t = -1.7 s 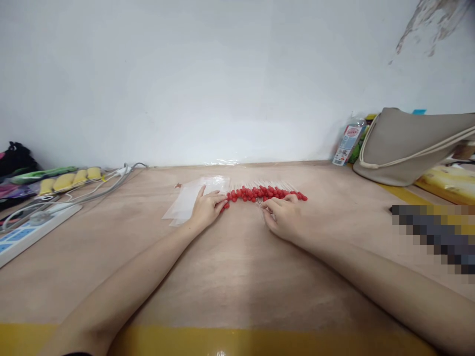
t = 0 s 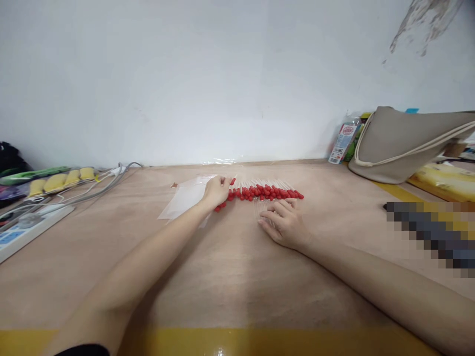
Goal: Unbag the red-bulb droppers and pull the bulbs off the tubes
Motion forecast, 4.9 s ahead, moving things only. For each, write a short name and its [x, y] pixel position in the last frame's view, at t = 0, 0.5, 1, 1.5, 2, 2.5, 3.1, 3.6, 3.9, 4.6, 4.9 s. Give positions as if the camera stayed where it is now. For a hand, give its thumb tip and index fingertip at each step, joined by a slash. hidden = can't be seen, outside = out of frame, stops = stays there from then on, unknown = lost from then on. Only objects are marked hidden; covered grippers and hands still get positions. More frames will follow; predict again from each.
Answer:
red rubber bulb: [232, 182] [242, 233] [241, 230] [246, 234] [244, 238] [235, 235] [210, 184] [212, 191] hidden hidden hidden
clear glass tube: hidden [261, 234] [256, 231] [255, 236] [255, 238] [266, 228] [257, 204] hidden hidden hidden hidden
red rubber bulb: hidden hidden hidden hidden hidden hidden hidden hidden hidden [228, 188] [231, 212]
left hand: [229, 178]/[229, 187] [235, 233]/[234, 236] [242, 235]/[245, 227] [251, 238]/[249, 236] [248, 239]/[243, 245] [237, 236]/[237, 241] [211, 187]/[208, 185] [219, 187]/[215, 190] [235, 193]/[227, 195] [226, 185]/[224, 188] [226, 214]/[228, 212]
right hand: [262, 220]/[263, 216] [261, 237]/[257, 225] [260, 231]/[258, 231] [256, 236]/[255, 235] [259, 239]/[261, 240] [276, 230]/[268, 226] [261, 208]/[259, 209] [248, 215]/[255, 215] [240, 223]/[254, 213] [262, 222]/[265, 219] [260, 223]/[260, 201]

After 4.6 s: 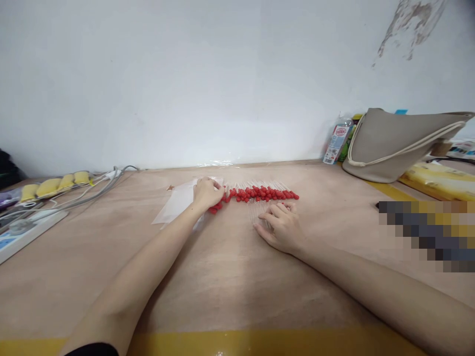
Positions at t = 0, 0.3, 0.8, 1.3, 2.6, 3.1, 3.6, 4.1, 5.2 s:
red rubber bulb: [224, 190] [227, 214] [235, 233] [237, 238] [201, 187] [210, 197] hidden hidden hidden
clear glass tube: hidden [244, 210] [249, 233] [247, 237] [274, 205] hidden hidden hidden hidden
red rubber bulb: hidden hidden hidden hidden hidden hidden [223, 195] [212, 187] [241, 235]
clear glass tube: hidden hidden hidden hidden hidden hidden hidden [219, 181] [250, 236]
left hand: [223, 188]/[220, 190] [222, 216]/[224, 214] [235, 240]/[240, 227] [241, 239]/[239, 243] [204, 188]/[203, 183] [212, 192]/[208, 194] [228, 195]/[222, 198] [213, 186]/[209, 191] [243, 239]/[244, 235]
right hand: [258, 223]/[261, 220] [256, 224]/[255, 202] [254, 234]/[255, 233] [252, 238]/[252, 237] [279, 209]/[275, 207] [269, 217]/[274, 213] [271, 216]/[273, 211] [272, 214]/[273, 209] [252, 237]/[249, 235]

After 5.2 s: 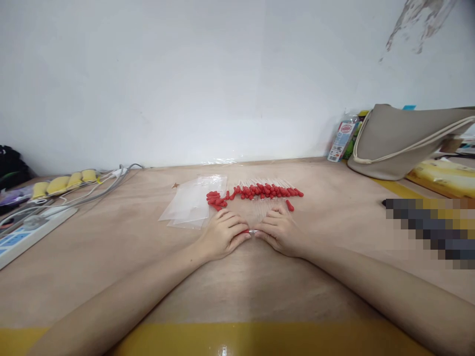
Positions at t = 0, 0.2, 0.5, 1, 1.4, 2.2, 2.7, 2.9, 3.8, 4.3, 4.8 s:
red rubber bulb: [246, 231] [245, 232] [247, 235] [245, 238] [217, 196] [217, 189] hidden hidden hidden hidden hidden
clear glass tube: [255, 232] [254, 232] [255, 235] [256, 237] [278, 200] [282, 203] hidden hidden hidden hidden hidden
red rubber bulb: hidden hidden hidden hidden hidden hidden hidden [230, 191] [242, 232] [247, 232] [247, 238]
left hand: [249, 235]/[250, 232] [249, 234]/[247, 235] [249, 236]/[247, 238] [245, 239]/[247, 240] [215, 200]/[221, 198] [222, 188]/[219, 191] [231, 193]/[226, 188] [229, 191]/[226, 189] [244, 233]/[243, 232] [248, 235]/[249, 238] [249, 239]/[246, 244]
right hand: [257, 233]/[254, 231] [257, 235]/[255, 233] [260, 237]/[254, 235] [269, 241]/[255, 235] [286, 209]/[276, 199] [287, 205]/[284, 205] [276, 213]/[281, 209] [277, 212]/[281, 209] [260, 235]/[256, 225] [257, 235]/[258, 236] [259, 241]/[260, 239]

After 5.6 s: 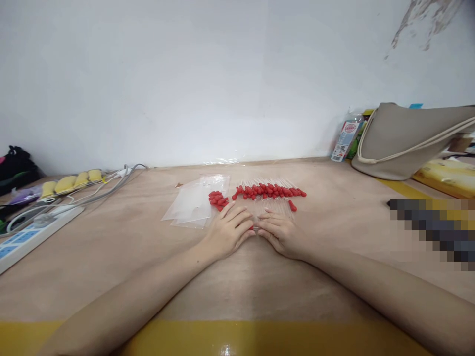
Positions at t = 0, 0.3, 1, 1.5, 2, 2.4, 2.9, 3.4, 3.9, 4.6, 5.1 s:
red rubber bulb: [252, 228] [251, 228] [215, 194] [217, 193] hidden hidden hidden hidden hidden hidden hidden
clear glass tube: [258, 228] [258, 229] [280, 195] [285, 202] hidden hidden hidden hidden hidden hidden hidden
red rubber bulb: hidden hidden hidden hidden hidden [241, 191] [241, 205] [249, 217] [253, 218] [251, 225] [213, 182]
clear glass tube: hidden hidden hidden hidden hidden hidden [258, 198] [264, 218] [259, 219] [261, 224] [281, 198]
left hand: [252, 232]/[254, 226] [252, 231]/[253, 231] [215, 193]/[218, 197] [218, 189]/[215, 192] [242, 189]/[236, 188] [242, 184]/[235, 189] [238, 206]/[235, 207] [245, 219]/[244, 218] [255, 222]/[254, 223] [252, 225]/[249, 226] [219, 181]/[214, 190]
right hand: [261, 233]/[253, 227] [262, 233]/[255, 231] [287, 201]/[280, 196] [291, 205]/[285, 202] [282, 209]/[279, 206] [285, 206]/[281, 207] [278, 209]/[278, 191] [265, 219]/[259, 214] [264, 224]/[257, 223] [274, 223]/[265, 222] [288, 204]/[282, 198]

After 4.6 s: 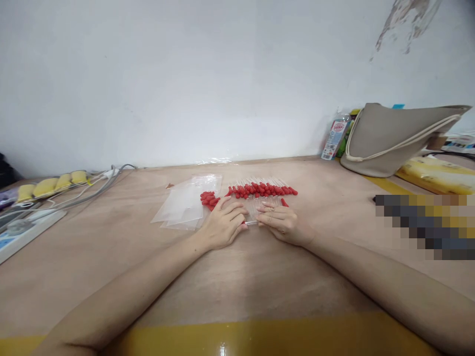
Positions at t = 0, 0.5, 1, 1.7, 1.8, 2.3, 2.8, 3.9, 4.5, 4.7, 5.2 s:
red rubber bulb: [243, 224] [205, 182] [204, 187] hidden hidden hidden hidden hidden hidden hidden hidden
clear glass tube: [253, 223] [273, 197] [273, 203] hidden hidden hidden hidden hidden hidden hidden hidden
red rubber bulb: hidden hidden hidden [228, 188] [228, 187] [250, 226] [249, 223] [251, 226] [250, 228] [231, 212] [206, 183]
clear glass tube: hidden hidden hidden hidden hidden [264, 225] [262, 223] [257, 227] [259, 229] [275, 209] [275, 200]
left hand: [244, 225]/[242, 226] [211, 182]/[206, 190] [212, 179]/[205, 186] [230, 189]/[227, 195] [228, 187]/[226, 191] [242, 228]/[245, 228] [250, 229]/[246, 221] [252, 228]/[255, 228] [247, 230]/[250, 232] [232, 213]/[235, 216] [207, 182]/[206, 179]
right hand: [266, 222]/[256, 221] [280, 202]/[274, 197] [277, 205]/[274, 205] [268, 206]/[271, 206] [269, 206]/[272, 206] [263, 223]/[258, 204] [263, 223]/[263, 221] [262, 231]/[257, 228] [269, 229]/[263, 228] [276, 212]/[272, 210] [279, 201]/[276, 202]

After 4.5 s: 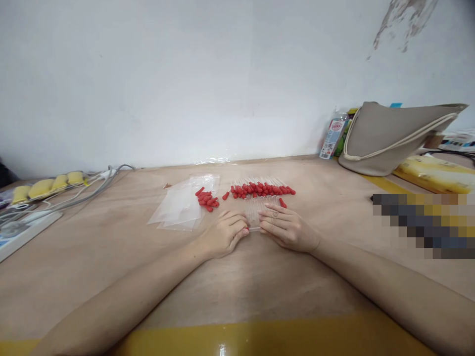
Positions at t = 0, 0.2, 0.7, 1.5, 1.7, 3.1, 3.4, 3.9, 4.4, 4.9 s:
red rubber bulb: [247, 228] [228, 212] [204, 183] hidden hidden hidden hidden hidden hidden hidden
clear glass tube: [256, 229] [273, 209] [272, 200] hidden hidden hidden hidden hidden hidden hidden
red rubber bulb: [226, 196] [226, 196] [226, 196] [226, 194] [227, 193] [245, 217] [247, 224] [233, 220] [203, 185] hidden
clear glass tube: hidden hidden hidden hidden hidden [257, 219] [254, 224] [260, 219] [272, 203] hidden
left hand: [245, 230]/[247, 232] [230, 213]/[233, 216] [204, 182]/[203, 179] [229, 195]/[223, 195] [226, 193]/[222, 193] [247, 223]/[249, 213] [250, 225]/[251, 222] [235, 222]/[236, 225] [205, 187]/[206, 181] [217, 199]/[212, 199]
right hand: [267, 229]/[260, 229] [274, 211]/[270, 210] [276, 201]/[273, 202] [264, 214]/[269, 211] [263, 214]/[269, 210] [258, 219]/[258, 219] [254, 223]/[257, 225] [268, 218]/[271, 222] [276, 204]/[272, 204] [264, 214]/[269, 209]

